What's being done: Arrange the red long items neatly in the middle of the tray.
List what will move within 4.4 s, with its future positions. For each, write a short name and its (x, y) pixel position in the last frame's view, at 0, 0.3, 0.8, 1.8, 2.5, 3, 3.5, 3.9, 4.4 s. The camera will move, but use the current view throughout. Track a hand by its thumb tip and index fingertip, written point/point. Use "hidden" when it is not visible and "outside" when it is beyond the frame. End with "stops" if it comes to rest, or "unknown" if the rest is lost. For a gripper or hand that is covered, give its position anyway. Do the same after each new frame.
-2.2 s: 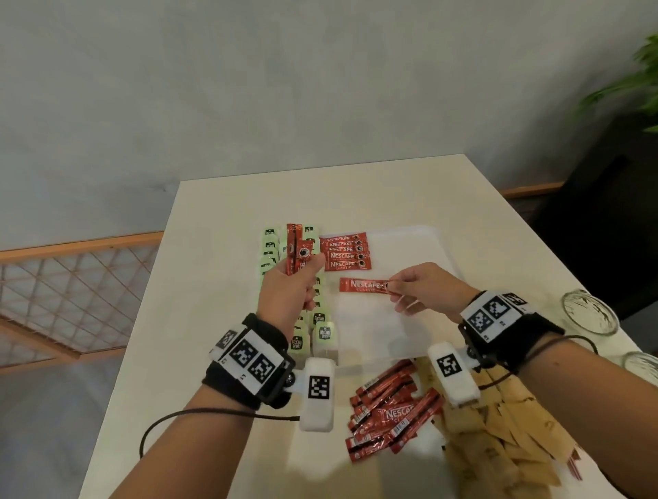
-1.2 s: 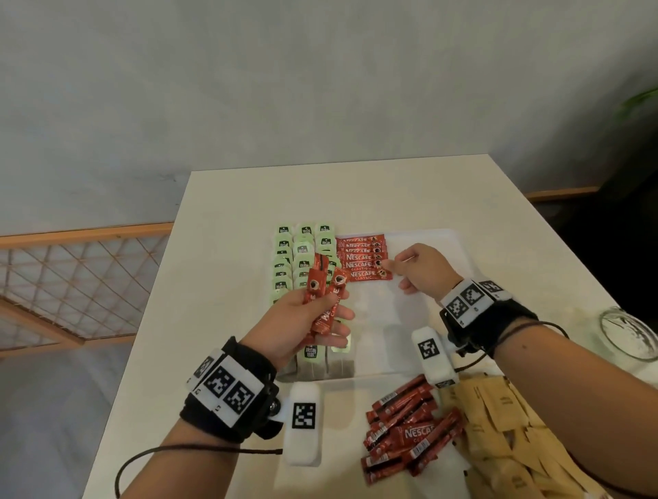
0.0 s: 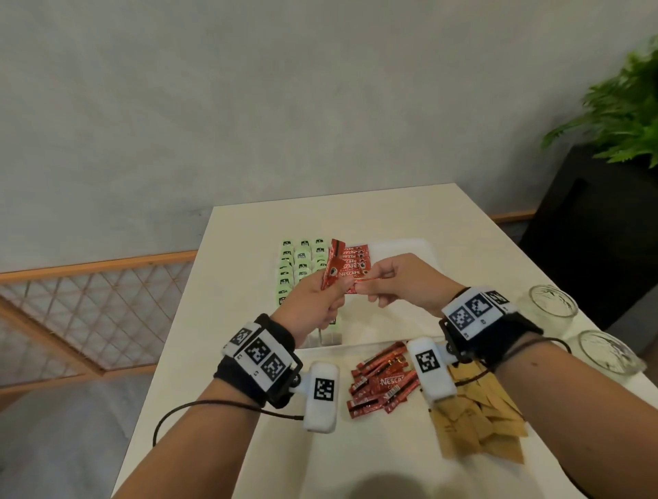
red Nescafe sachet: (353, 285) (353, 270) (359, 286) hidden hidden (353, 278) stops
red Nescafe sachet: hidden hidden hidden (349, 278) (353, 276) (337, 359) (337, 359) (352, 341) (371, 313)
red Nescafe sachet: (333, 263) (322, 252) (296, 256) (333, 279) (313, 266) (318, 271) (309, 298) (319, 301) (353, 297)
left hand: (352, 276)/(345, 287) (336, 257)/(333, 272) (298, 270)/(297, 273) (343, 286)/(342, 293) (340, 274)/(339, 282) (333, 275)/(333, 283) (320, 301)/(321, 324) (323, 307)/(332, 321) (369, 303)/(381, 320)
right hand: (357, 288)/(363, 289) (375, 264)/(371, 269) (375, 280)/(382, 277) (358, 260)/(355, 275) (373, 279)/(368, 272) (370, 282)/(368, 278) (330, 349)/(351, 334) (361, 327)/(371, 326) (386, 322)/(394, 316)

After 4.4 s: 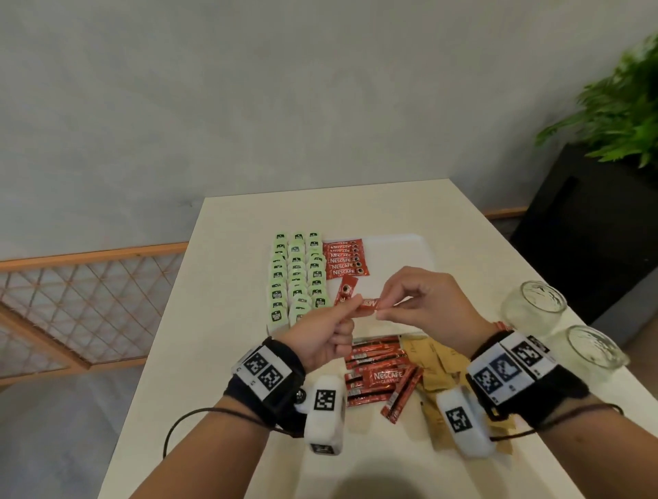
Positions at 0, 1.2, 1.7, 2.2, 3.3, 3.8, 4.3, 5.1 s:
red Nescafe sachet: (365, 307) (359, 311) (360, 279) (344, 273) hidden hidden (347, 279) (347, 279)
red Nescafe sachet: (345, 291) (341, 297) (292, 251) (293, 260) (345, 275) (349, 266) (360, 301) (347, 284)
left hand: (362, 297)/(373, 314) (360, 310)/(354, 320) (306, 251)/(295, 268) (280, 259)/(301, 267) (340, 273)/(341, 278) (343, 267)/(340, 269) (299, 252)/(308, 248) (306, 259)/(314, 261)
right hand: (378, 316)/(387, 310) (380, 299)/(376, 300) (383, 279)/(381, 282) (366, 271)/(372, 269) (360, 278)/(360, 264) (365, 265)/(364, 268) (376, 296)/(376, 298) (356, 278)/(370, 281)

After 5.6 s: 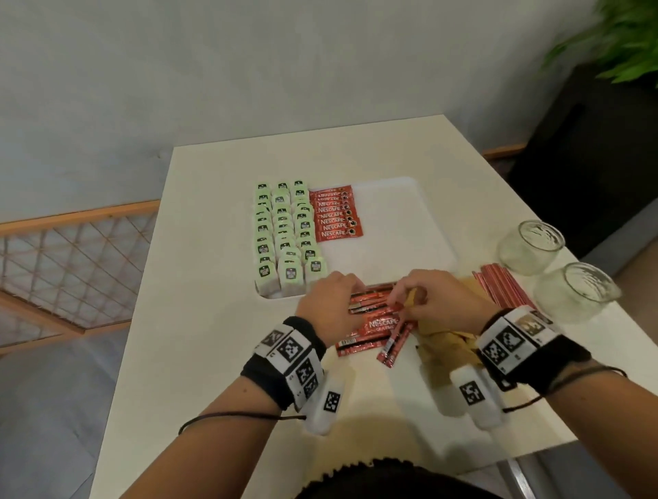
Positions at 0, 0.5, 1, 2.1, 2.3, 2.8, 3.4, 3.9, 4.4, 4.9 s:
red Nescafe sachet: (397, 341) (400, 342) (426, 311) (433, 281) (422, 277) (353, 253) (352, 241) (340, 244) (338, 239) (339, 238)
red Nescafe sachet: hidden hidden hidden hidden hidden (320, 245) (317, 231) (291, 196) (298, 208) (349, 241)
red Nescafe sachet: hidden hidden hidden hidden hidden hidden hidden (283, 207) (288, 213) (330, 237)
red Nescafe sachet: hidden hidden hidden (380, 295) (390, 326) stops
left hand: (367, 314)/(362, 287) (384, 338)/(375, 302) (403, 313)/(386, 296) (377, 320)/(365, 277) (367, 323)/(357, 259) (343, 252)/(336, 263) (332, 238)/(323, 243) (295, 214)/(302, 210) (302, 216)/(304, 224) (357, 244)/(352, 250)
right hand: (402, 318)/(392, 305) (406, 349)/(403, 335) (443, 310)/(437, 306) (448, 251)/(437, 265) (435, 246)/(424, 260) (377, 246)/(374, 249) (374, 236)/(372, 243) (360, 239)/(371, 231) (350, 231)/(369, 224) (359, 225)/(358, 241)

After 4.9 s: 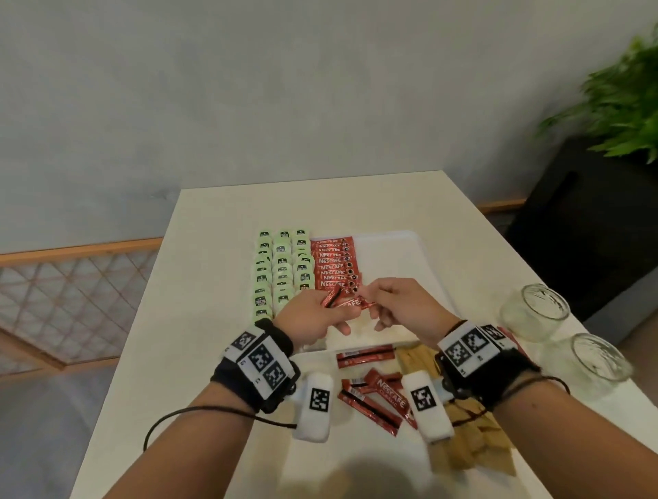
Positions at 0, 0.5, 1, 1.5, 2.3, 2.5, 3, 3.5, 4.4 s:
red Nescafe sachet: (351, 301) (359, 314) (361, 314) (342, 303) hidden hidden hidden (342, 300) (342, 300)
red Nescafe sachet: (331, 296) (333, 303) (312, 296) (300, 297) (342, 304) (355, 301) (356, 311) (362, 314) (347, 309)
left hand: (359, 306)/(353, 311) (360, 311)/(351, 332) (306, 281)/(325, 300) (302, 279)/(304, 294) (350, 314)/(343, 305) (348, 307)/(347, 304) (344, 307)/(343, 306) (308, 273)/(311, 278) (328, 305)/(329, 303)
right hand: (361, 286)/(360, 301) (366, 314)/(368, 318) (380, 312)/(380, 313) (357, 302)/(371, 294) (351, 287)/(350, 294) (374, 291)/(372, 299) (364, 302)/(364, 303) (383, 303)/(376, 306) (367, 305)/(379, 294)

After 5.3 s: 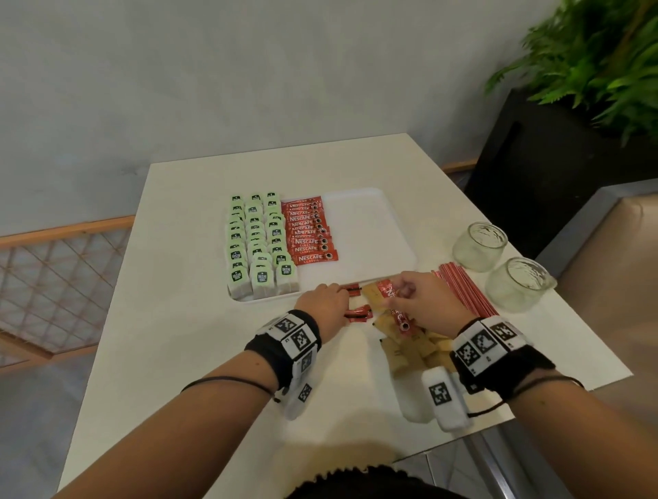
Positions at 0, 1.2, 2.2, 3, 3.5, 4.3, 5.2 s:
red Nescafe sachet: (394, 306) (410, 312) (411, 318) (353, 294) (336, 268) (310, 260) hidden
red Nescafe sachet: hidden hidden hidden (326, 281) (265, 250) (257, 240) (328, 253)
red Nescafe sachet: (357, 314) (352, 314) (354, 308) (322, 284) (264, 249) (252, 237) (321, 255)
red Nescafe sachet: (350, 290) (346, 291) (352, 302) (327, 286) (266, 259) (246, 237) (315, 258)
left hand: (348, 313)/(344, 300) (339, 313)/(334, 306) (356, 312)/(341, 299) (347, 286)/(336, 300) (280, 246)/(281, 262) (267, 233)/(268, 244) (332, 260)/(332, 265)
right hand: (382, 301)/(388, 295) (396, 303)/(404, 297) (392, 310)/(409, 314) (355, 293)/(362, 305) (351, 258)/(355, 265) (323, 254)/(335, 258) (341, 237)/(334, 254)

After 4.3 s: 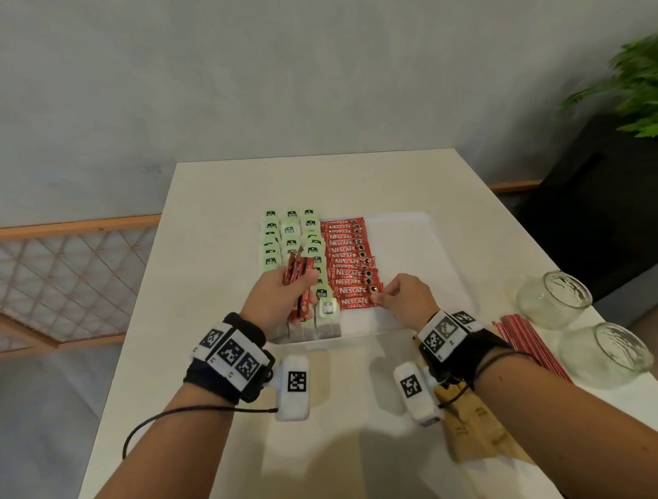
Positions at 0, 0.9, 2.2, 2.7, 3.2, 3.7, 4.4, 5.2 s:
red Nescafe sachet: (304, 280) (392, 308) (379, 309) (363, 316) (360, 306) hidden hidden (361, 302)
red Nescafe sachet: (297, 273) (383, 308) (330, 299) (300, 260) (322, 266) (371, 303) (388, 317) (362, 311)
red Nescafe sachet: (290, 271) (374, 310) (325, 303) (288, 265) (302, 275) (340, 300) (340, 307) (311, 299)
left hand: (314, 269)/(314, 281) (396, 318)/(393, 319) (352, 296)/(348, 316) (306, 267)/(306, 274) (326, 275)/(328, 285) (376, 314)/(368, 313) (342, 294)/(353, 325) (315, 313)/(316, 306)
right hand: (372, 293)/(387, 302) (412, 292)/(399, 310) (407, 305)/(400, 305) (380, 308)/(396, 303) (376, 291)/(397, 295) (393, 288)/(393, 296) (408, 309)/(404, 311) (378, 304)/(396, 300)

